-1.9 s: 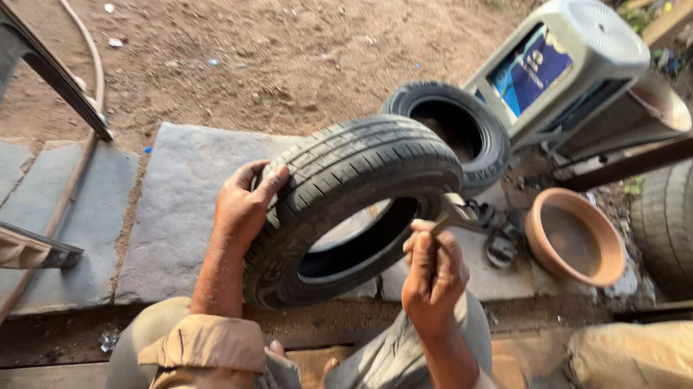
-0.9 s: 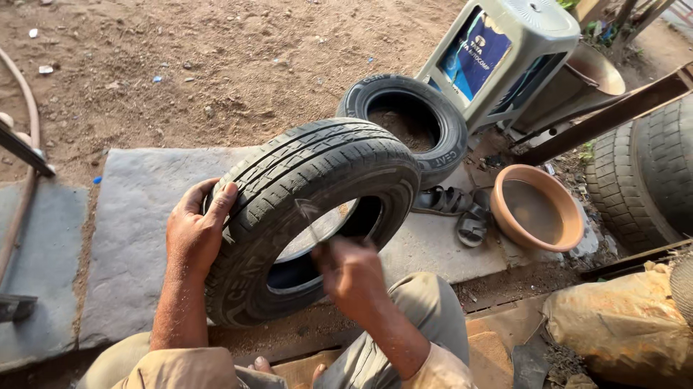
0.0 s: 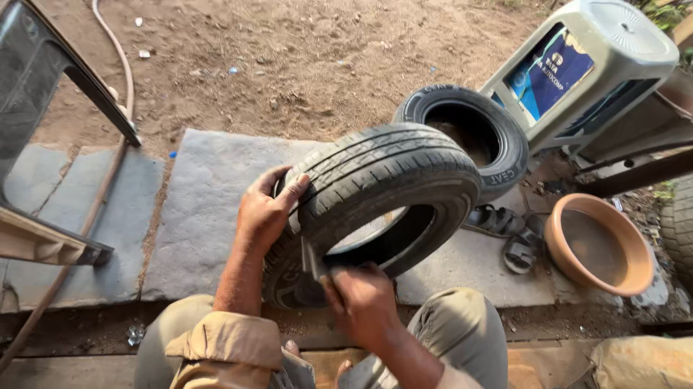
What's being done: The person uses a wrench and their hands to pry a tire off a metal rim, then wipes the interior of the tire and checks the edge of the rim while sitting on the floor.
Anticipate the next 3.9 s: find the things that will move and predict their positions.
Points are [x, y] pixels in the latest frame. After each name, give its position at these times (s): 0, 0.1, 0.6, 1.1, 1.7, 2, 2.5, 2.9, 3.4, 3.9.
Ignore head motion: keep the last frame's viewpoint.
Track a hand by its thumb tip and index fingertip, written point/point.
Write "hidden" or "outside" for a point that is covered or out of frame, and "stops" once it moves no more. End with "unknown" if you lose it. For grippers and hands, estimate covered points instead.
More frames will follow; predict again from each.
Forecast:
worn black car tire: [370, 197] [368, 197] [369, 199] [370, 193] [370, 204] [352, 209] [356, 196] [360, 194] [363, 194] [365, 197]
metal open-end wrench: [314, 263] [316, 265] [321, 292] [339, 259] [381, 241] [416, 232] [544, 222] [393, 207] [404, 248] [346, 236]
left hand: [301, 181]/[289, 171] [292, 180]/[286, 164] [300, 177]/[293, 173] [303, 174]/[299, 172] [311, 177]/[302, 189] [323, 183]/[297, 160] [311, 181]/[285, 163] [301, 181]/[285, 161] [305, 179]/[289, 157] [318, 180]/[302, 156]
right hand: [323, 280]/[334, 286] [327, 283]/[329, 274] [329, 287]/[329, 273] [336, 272]/[340, 269] [363, 258]/[354, 254] [395, 243]/[382, 244] [510, 219]/[476, 211] [409, 230]/[406, 225] [380, 259]/[377, 256] [344, 258]/[347, 251]

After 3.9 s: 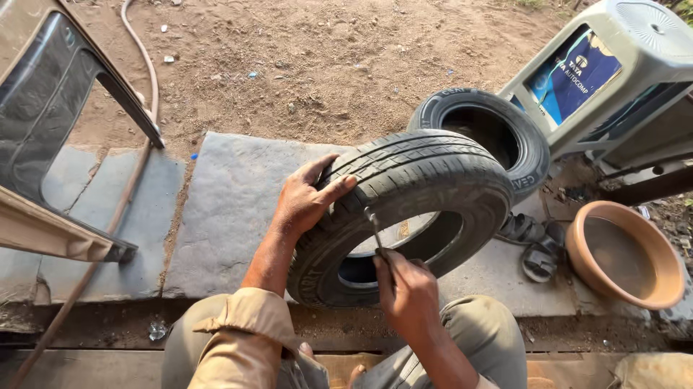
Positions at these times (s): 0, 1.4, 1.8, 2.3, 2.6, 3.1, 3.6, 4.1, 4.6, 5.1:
metal open-end wrench: [378, 238] [371, 274] [346, 291] [427, 225] [466, 208] [465, 205] [570, 208] [423, 226] [348, 271] [406, 240]
left hand: [354, 181]/[337, 156] [335, 182]/[324, 177] [340, 183]/[321, 168] [347, 184]/[329, 168] [346, 184]/[333, 169] [346, 190]/[332, 173] [341, 186]/[327, 171] [348, 187]/[330, 171] [348, 188]/[335, 172] [351, 198]/[335, 186]
right hand: [375, 259]/[378, 253] [371, 281]/[371, 265] [364, 281]/[362, 267] [420, 244]/[423, 232] [460, 231]/[456, 228] [474, 222]/[471, 226] [524, 217]/[508, 222] [413, 254]/[412, 245] [359, 290]/[359, 279] [386, 257]/[374, 251]

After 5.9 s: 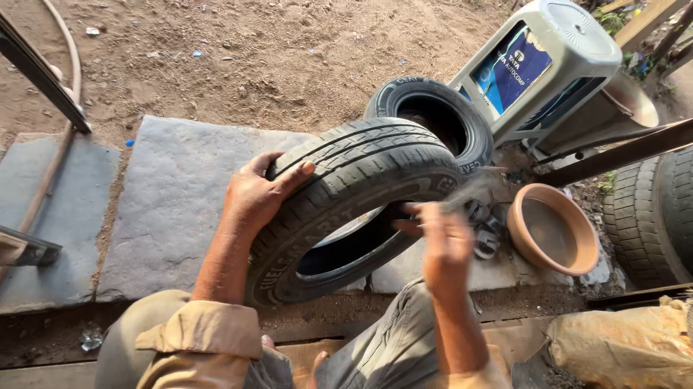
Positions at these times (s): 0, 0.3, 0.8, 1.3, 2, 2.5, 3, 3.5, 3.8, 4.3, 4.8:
metal open-end wrench: [460, 198] [415, 201] [458, 232] [373, 217] [320, 300] [316, 243] [389, 197] [471, 202] [463, 198] [420, 203] [373, 267]
left hand: [310, 168]/[288, 158] [300, 167]/[283, 159] [292, 169]/[280, 163] [298, 167]/[279, 158] [299, 168]/[279, 160] [301, 165]/[283, 156] [295, 166]/[278, 158] [291, 165]/[277, 160] [293, 167]/[276, 159] [286, 160]/[275, 154] [284, 158]/[264, 144]
right hand: [432, 206]/[413, 206] [424, 210]/[422, 217] [425, 231]/[422, 218] [369, 239]/[369, 235] [328, 285]/[329, 271] [331, 261]/[332, 251] [398, 221]/[399, 214] [446, 221]/[440, 213] [443, 213]/[436, 213] [411, 226]/[408, 222] [359, 253]/[361, 244]

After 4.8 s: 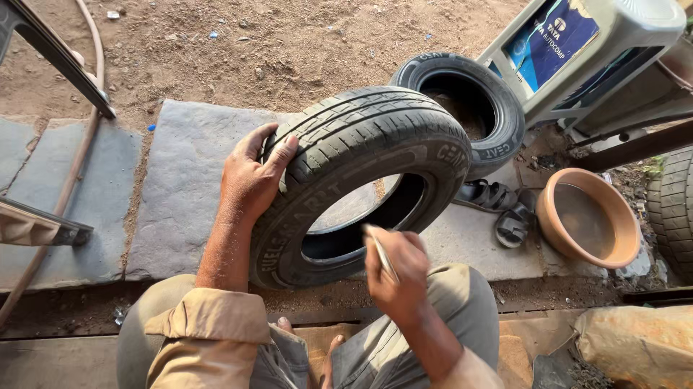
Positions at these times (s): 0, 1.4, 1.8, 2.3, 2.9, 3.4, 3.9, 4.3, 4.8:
worn black car tire: [357, 168] [361, 166] [352, 162] [331, 131] [321, 135] [321, 135] [315, 132] stops
metal open-end wrench: [381, 254] [472, 157] [466, 76] [401, 18] [388, 32] [391, 33] [389, 39] [387, 40] [388, 47]
left hand: [294, 141]/[274, 127] [317, 187]/[284, 118] [294, 165]/[275, 111] [259, 144]/[203, 116] [344, 162]/[312, 109] [334, 168]/[325, 114] [295, 169]/[232, 137] [285, 170]/[210, 158] [278, 199]/[215, 212]
right hand: [367, 240]/[370, 230] [453, 171]/[448, 176] [449, 94]/[438, 106] [398, 47]/[399, 58] [394, 50]/[398, 64] [403, 52]/[404, 66] [399, 58]/[400, 68] [398, 59]/[398, 71] [398, 68]/[400, 77]

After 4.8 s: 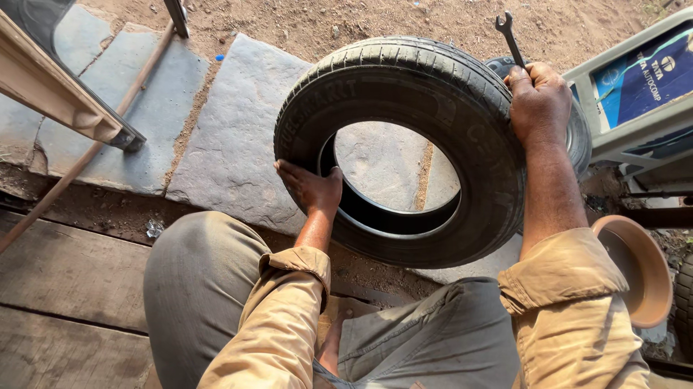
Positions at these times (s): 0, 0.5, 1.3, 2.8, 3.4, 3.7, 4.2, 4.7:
worn black car tire: [398, 113] [400, 115] [405, 114] [387, 106] [384, 105] [386, 107] [388, 117] [428, 149]
metal open-end wrench: [512, 45] [517, 46] [517, 49] [503, 68] [496, 56] [498, 60] [503, 75] [598, 18]
left hand: [337, 168]/[275, 163] [342, 191]/[295, 203] [380, 137]/[315, 105] [459, 227]/[465, 168] [460, 257]/[477, 212] [448, 258]/[475, 218] [459, 246]/[440, 216] [457, 174]/[464, 164]
right hand: [515, 69]/[511, 79] [523, 69]/[515, 82] [524, 73]/[516, 82] [503, 91]/[492, 95] [499, 78]/[487, 88] [499, 83]/[489, 90] [503, 99]/[494, 103] [590, 49]/[570, 53]

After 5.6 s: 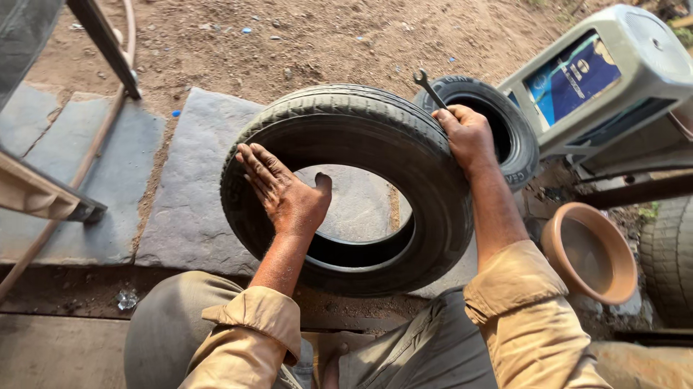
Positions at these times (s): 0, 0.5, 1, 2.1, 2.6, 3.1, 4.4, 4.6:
metal open-end wrench: [433, 94] [432, 90] [428, 89] [424, 89] [423, 89] [413, 86] [414, 90] [416, 93]
left hand: [323, 174]/[249, 144] [369, 183]/[334, 128] [396, 207]/[390, 147] [388, 208]/[383, 155] [393, 210]/[402, 165] [416, 248]/[445, 218] [436, 249]/[401, 216] [446, 247]/[429, 219]
right hand: [441, 112]/[434, 116] [439, 109]/[434, 113] [436, 108]/[433, 112] [432, 107]/[429, 112] [432, 107]/[429, 111] [422, 103]/[419, 111] [424, 107]/[423, 111] [424, 110]/[422, 116]

